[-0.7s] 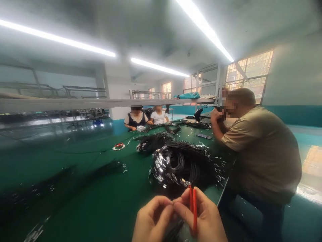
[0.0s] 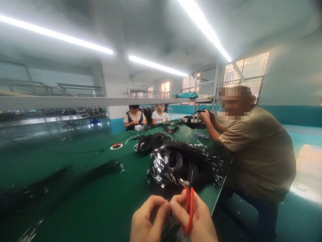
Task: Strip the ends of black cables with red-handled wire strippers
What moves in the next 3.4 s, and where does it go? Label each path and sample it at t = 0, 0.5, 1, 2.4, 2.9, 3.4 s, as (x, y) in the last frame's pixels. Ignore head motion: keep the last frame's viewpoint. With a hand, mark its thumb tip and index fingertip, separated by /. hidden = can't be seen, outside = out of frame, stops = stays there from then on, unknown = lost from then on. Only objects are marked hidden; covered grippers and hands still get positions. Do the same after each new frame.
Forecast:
small bunch of black cables: (169, 219) (172, 220) (172, 222) hidden hidden (179, 228)
left hand: (170, 204)/(170, 213) (170, 201)/(171, 206) (172, 203)/(172, 215) unknown

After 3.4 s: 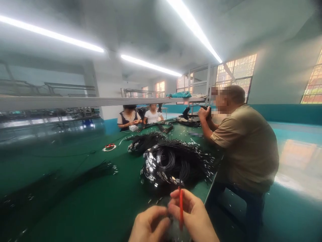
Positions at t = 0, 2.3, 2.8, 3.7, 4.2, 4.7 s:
red-handled wire strippers: (181, 200) (182, 203) (176, 206) (203, 206) (192, 216) (188, 219)
small bunch of black cables: (170, 225) (165, 223) (163, 223) (165, 222) (168, 226) (166, 226)
right hand: (169, 205)/(173, 198) (163, 208)/(171, 206) (161, 208)/(167, 206) (189, 202)/(191, 204) (180, 216)/(182, 217) (177, 219)/(179, 220)

